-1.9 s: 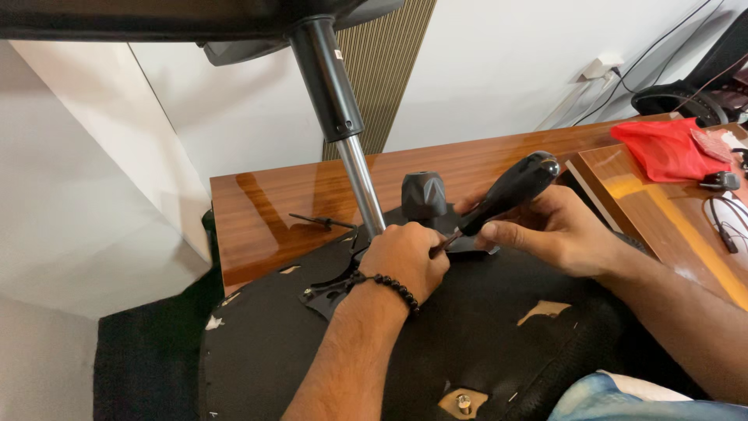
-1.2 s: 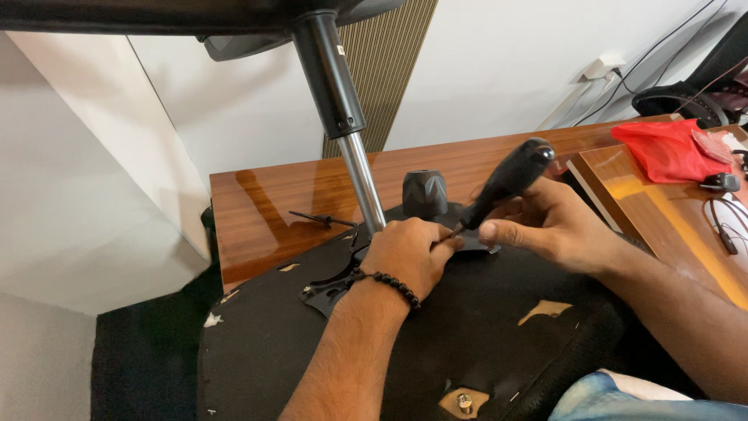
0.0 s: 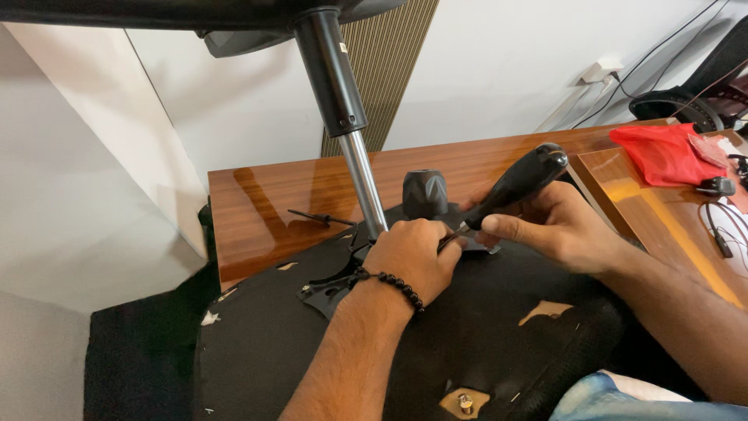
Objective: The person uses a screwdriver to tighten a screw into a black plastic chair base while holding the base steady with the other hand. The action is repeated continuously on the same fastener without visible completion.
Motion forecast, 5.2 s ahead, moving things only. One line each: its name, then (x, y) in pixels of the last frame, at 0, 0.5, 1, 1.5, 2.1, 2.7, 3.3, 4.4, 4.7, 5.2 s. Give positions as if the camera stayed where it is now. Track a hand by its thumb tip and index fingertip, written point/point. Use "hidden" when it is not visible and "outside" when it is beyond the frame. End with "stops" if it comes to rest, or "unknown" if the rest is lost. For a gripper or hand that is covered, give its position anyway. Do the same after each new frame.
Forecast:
right hand: (495, 223)/(477, 199) (485, 227)/(473, 204) (500, 229)/(478, 182) (491, 234)/(467, 211) (489, 233)/(478, 204) (497, 225)/(480, 198) (485, 237)/(474, 211) (489, 229)/(477, 208) (497, 229)/(478, 203) (495, 224)/(483, 198)

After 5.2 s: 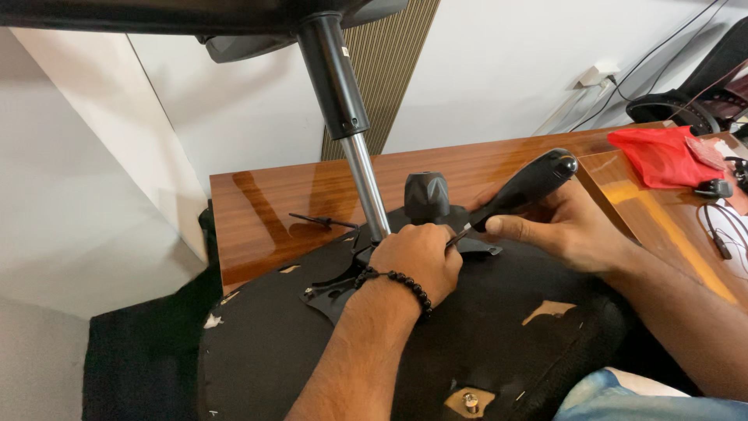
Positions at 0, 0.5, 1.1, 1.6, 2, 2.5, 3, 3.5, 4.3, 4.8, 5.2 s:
left hand: (450, 250)/(445, 258) (461, 240)/(450, 253) (466, 246)/(458, 252) (461, 243)/(453, 251) (463, 242)/(454, 251) (467, 242)/(448, 253) (469, 235)/(451, 250) (466, 234)/(452, 245) (475, 236)/(453, 245) (469, 236)/(451, 252) (462, 239)/(447, 246)
right hand: (496, 227)/(484, 201) (503, 225)/(489, 198) (494, 238)/(477, 215) (500, 228)/(475, 205) (498, 225)/(479, 208) (513, 224)/(479, 203) (500, 218)/(479, 202) (493, 226)/(472, 206) (488, 219)/(479, 202) (501, 223)/(482, 201) (495, 220)/(477, 200)

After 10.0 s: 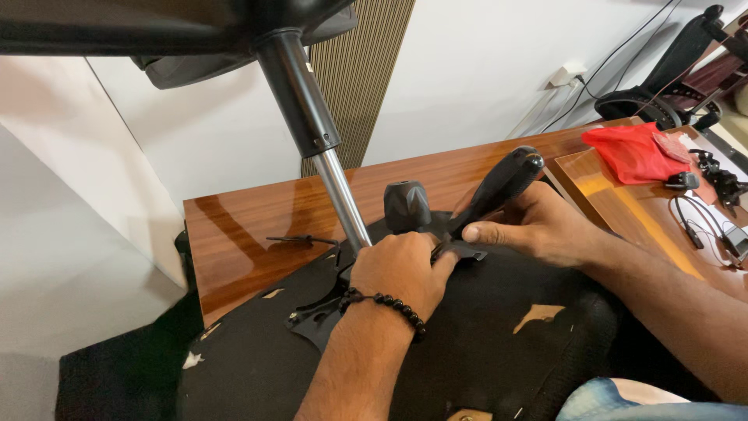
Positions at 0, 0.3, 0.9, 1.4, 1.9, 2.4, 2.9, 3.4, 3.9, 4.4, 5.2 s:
black-handled screwdriver: (492, 194) (485, 189) (492, 194) (489, 193) (496, 196) (492, 196) (496, 202) (490, 196) (491, 197) (490, 194) (472, 181)
left hand: (454, 256)/(432, 264) (446, 245)/(433, 255) (441, 255)/(430, 263) (440, 254)/(431, 261) (441, 258)/(430, 267) (441, 257)/(427, 267) (450, 249)/(436, 268) (446, 254)/(434, 262) (440, 259)/(429, 268) (443, 254)/(427, 267) (436, 251)/(425, 267)

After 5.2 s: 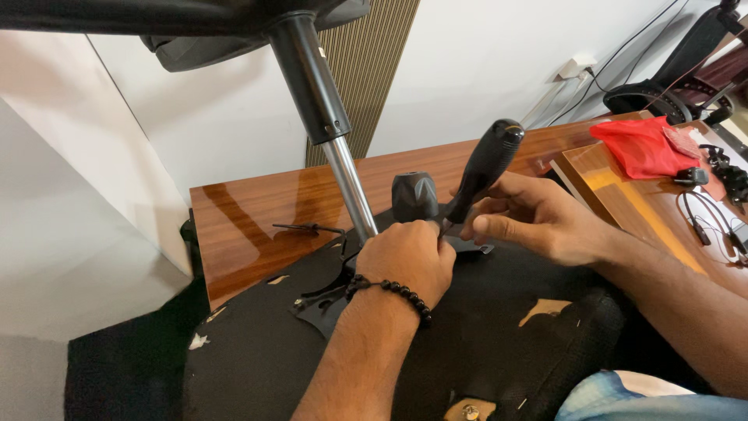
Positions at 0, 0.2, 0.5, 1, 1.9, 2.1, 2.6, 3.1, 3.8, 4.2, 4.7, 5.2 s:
black-handled screwdriver: (482, 172) (492, 182) (498, 189) (503, 194) (508, 194) (501, 190) (505, 193) (500, 185) stops
right hand: (483, 227)/(462, 203) (485, 224)/(461, 195) (476, 237)/(460, 217) (478, 242)/(458, 216) (485, 237)/(461, 207) (485, 235)/(457, 205) (471, 236)/(476, 210) (479, 231)/(466, 207) (476, 231)/(463, 211) (478, 231)/(463, 214) (480, 225)/(467, 197) (483, 229)/(458, 211)

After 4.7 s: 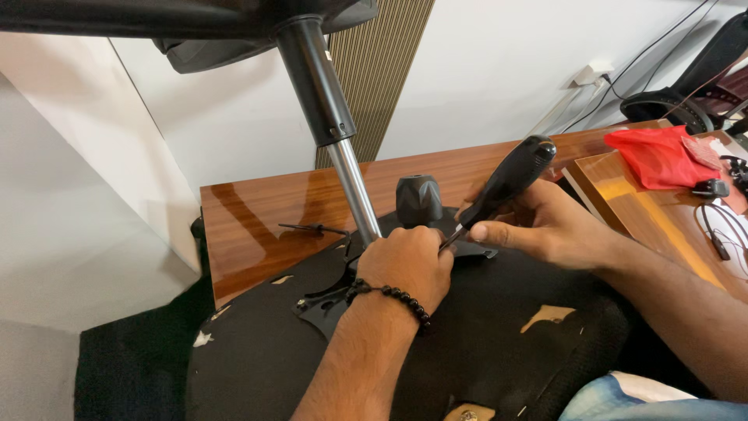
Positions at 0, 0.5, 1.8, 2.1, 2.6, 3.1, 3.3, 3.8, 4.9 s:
right hand: (483, 232)/(471, 203) (485, 236)/(461, 217) (477, 235)/(459, 215) (481, 230)/(469, 213) (481, 235)/(466, 213) (484, 236)/(460, 217) (481, 236)/(463, 216) (485, 232)/(464, 214) (487, 232)/(464, 209)

